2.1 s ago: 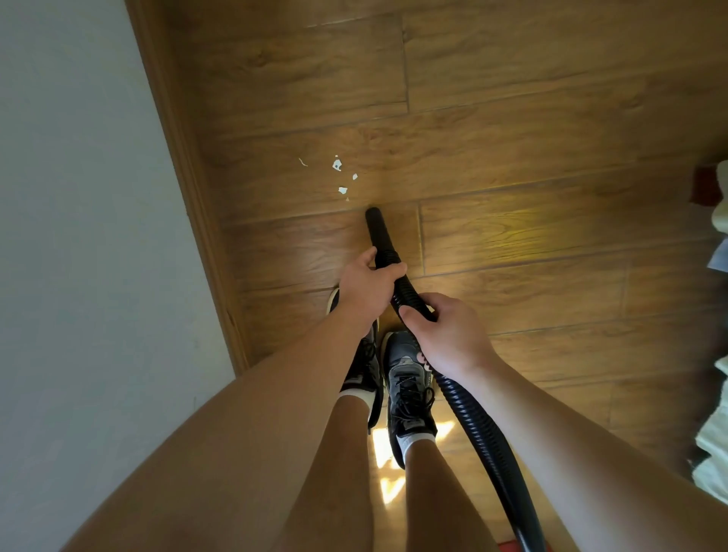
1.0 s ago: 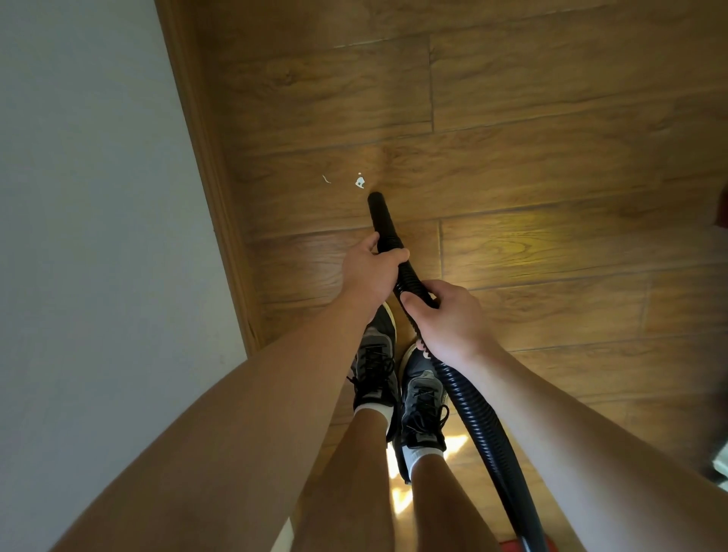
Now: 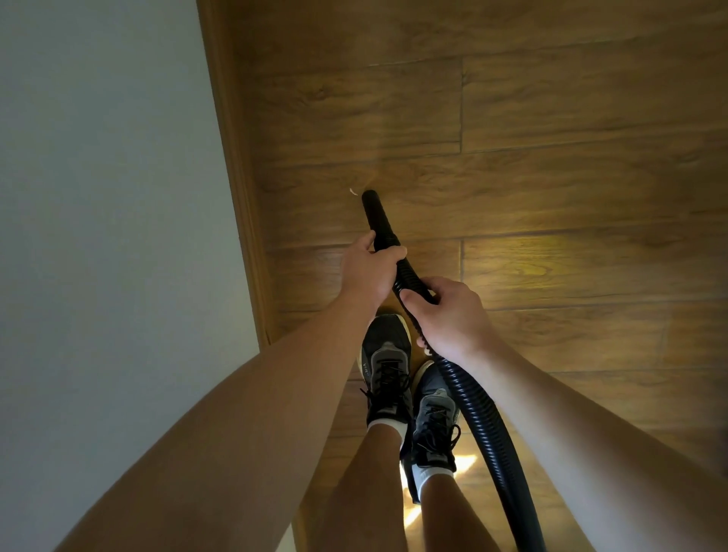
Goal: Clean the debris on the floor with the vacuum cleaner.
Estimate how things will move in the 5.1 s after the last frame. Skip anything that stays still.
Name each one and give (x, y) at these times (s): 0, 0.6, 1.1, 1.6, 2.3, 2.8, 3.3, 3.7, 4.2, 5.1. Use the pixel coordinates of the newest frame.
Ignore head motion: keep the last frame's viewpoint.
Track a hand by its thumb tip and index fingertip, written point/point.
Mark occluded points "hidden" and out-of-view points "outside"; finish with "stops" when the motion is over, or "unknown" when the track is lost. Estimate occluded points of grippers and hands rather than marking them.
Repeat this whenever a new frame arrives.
black vacuum hose with nozzle: (470, 398) (451, 396) (439, 414) (443, 460) outside outside outside outside outside outside
left hand: (401, 246)/(379, 227) (375, 245)/(347, 225) (355, 280)/(340, 262) (360, 349)/(341, 329) (354, 461)/(336, 438) (356, 507)/(329, 474) (358, 539)/(334, 508) outside outside outside
right hand: (406, 286)/(403, 288) (377, 286)/(376, 293) (359, 322)/(358, 326) (364, 392)/(369, 398) (363, 523)/(377, 529) outside outside outside outside outside

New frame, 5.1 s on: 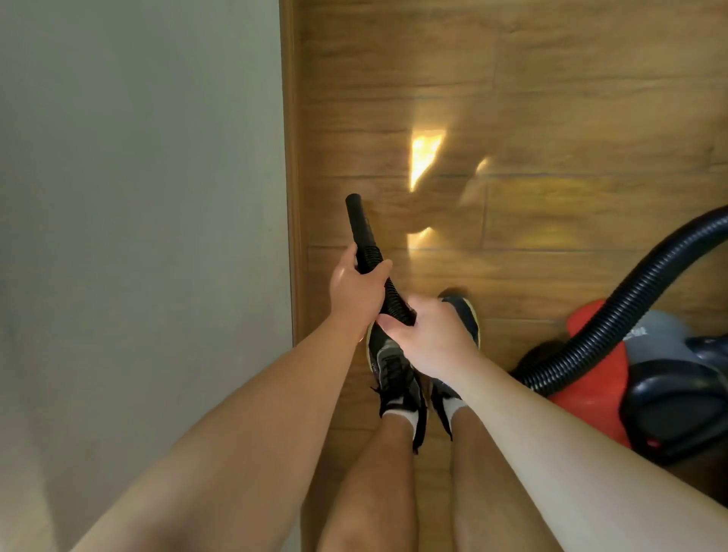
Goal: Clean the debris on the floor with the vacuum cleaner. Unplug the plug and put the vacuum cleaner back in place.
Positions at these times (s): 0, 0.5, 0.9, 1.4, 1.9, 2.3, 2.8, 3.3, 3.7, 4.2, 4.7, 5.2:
black vacuum hose with nozzle: (574, 359) (590, 452) (626, 509) outside (615, 533) (630, 505) (663, 506) (664, 509) (647, 495) (647, 489) (646, 483) (640, 481)
left hand: (386, 261)/(367, 240) (404, 319)/(369, 291) (416, 355)/(382, 326) (413, 398)/(389, 373) (418, 390)/(389, 360) (426, 393)/(391, 360) (430, 389)/(397, 355) (447, 393)/(417, 359) (445, 391)/(418, 359) (453, 392)/(433, 357) (451, 385)/(428, 349) (443, 383)/(415, 347)
right hand: (380, 312)/(382, 316) (391, 375)/(391, 360) (411, 418)/(409, 400) (414, 464)/(413, 449) (415, 459)/(418, 433) (466, 456)/(478, 420) (573, 462)/(587, 437) (589, 455)/(617, 445) (589, 442)/(617, 442) (591, 438)/(617, 442) (590, 440)/(619, 444) (578, 446)/(609, 441)

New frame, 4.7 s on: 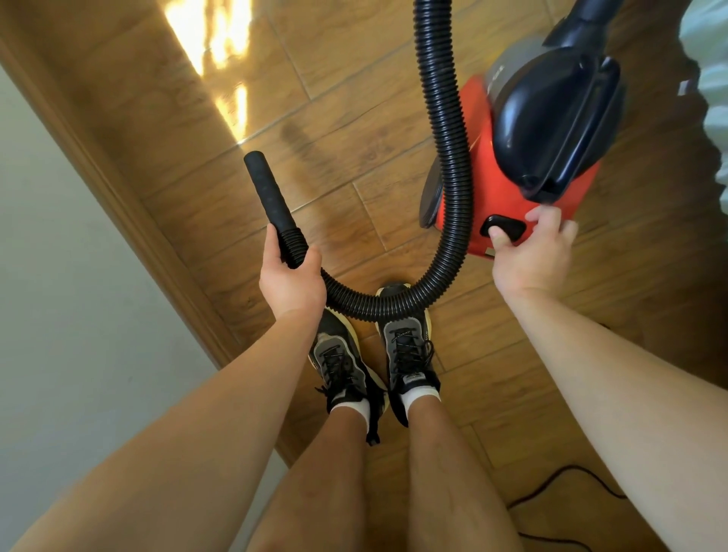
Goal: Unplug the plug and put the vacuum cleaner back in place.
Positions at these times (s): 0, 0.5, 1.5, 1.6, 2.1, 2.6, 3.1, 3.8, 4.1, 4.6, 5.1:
black vacuum hose with nozzle: (456, 188) (442, 179) (381, 64) (374, 54) (351, 62) (330, 60) outside stops
left hand: (311, 249)/(270, 224) (297, 250)/(250, 228) (235, 253)/(181, 254) (229, 256)/(178, 259) (224, 265)/(206, 283) (234, 238)/(181, 245) (222, 219)/(195, 200) (104, 151)/(83, 86) outside unknown
right hand: (493, 230)/(527, 217) (472, 239)/(504, 215) (353, 160)/(364, 112) (345, 152)/(353, 106) (338, 154)/(347, 111) (326, 151)/(334, 106) (325, 143)/(336, 89) (313, 56)/outside outside unknown

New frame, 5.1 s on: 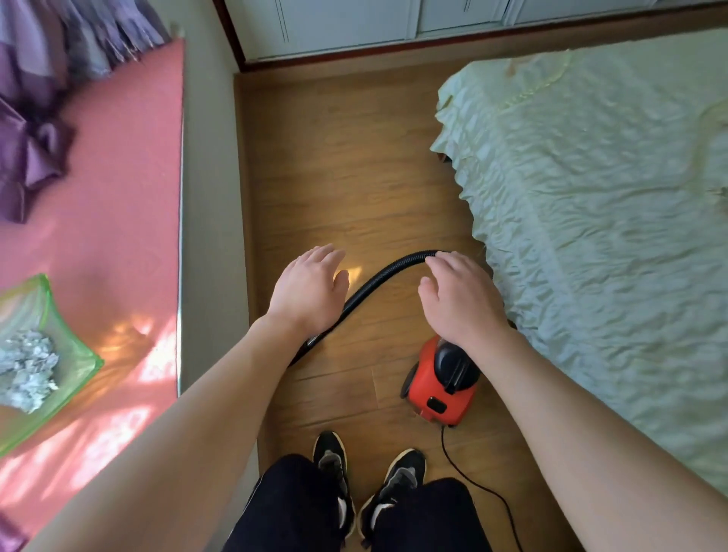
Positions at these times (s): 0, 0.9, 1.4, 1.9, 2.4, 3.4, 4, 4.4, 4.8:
left hand: (338, 268)/(339, 252) (439, 164)/(421, 157) (568, 72)/(516, 100) (609, 13)/(571, 46) outside unknown
right hand: (429, 275)/(431, 258) (684, 195)/(651, 195) outside outside outside unknown

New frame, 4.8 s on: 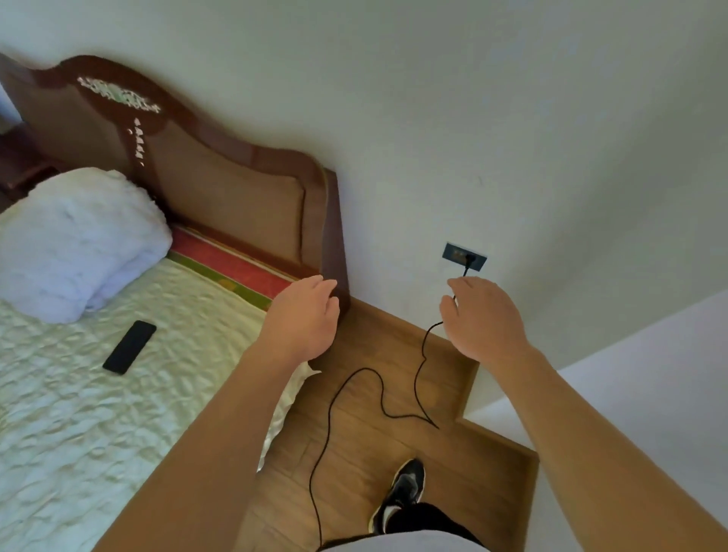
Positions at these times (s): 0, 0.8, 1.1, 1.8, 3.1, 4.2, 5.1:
left hand: (334, 293)/(332, 276) (406, 240)/(406, 231) (412, 246)/(414, 239) (433, 297)/(437, 287) (445, 318)/(443, 321) (439, 318)/(439, 321) (439, 319)/(440, 321)
right hand: (450, 295)/(452, 289) (503, 256)/(506, 257) (499, 265)/(502, 268) (474, 284)/(478, 283) (465, 270)/(466, 271) (468, 266)/(460, 267) (467, 267)/(460, 267)

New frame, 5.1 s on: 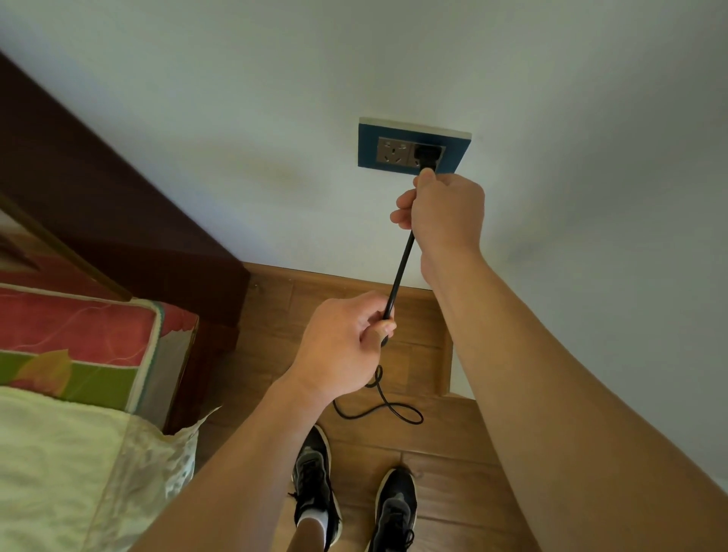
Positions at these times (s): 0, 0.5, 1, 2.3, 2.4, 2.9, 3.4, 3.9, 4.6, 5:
black power plug with cord: (428, 157) (426, 229) (359, 189) hidden hidden hidden hidden hidden hidden hidden
left hand: (389, 319)/(394, 328) (375, 378)/(377, 389) (362, 404)/(367, 414) unknown
right hand: (428, 175)/(412, 180) (425, 241)/(406, 244) (364, 210)/(345, 210) unknown

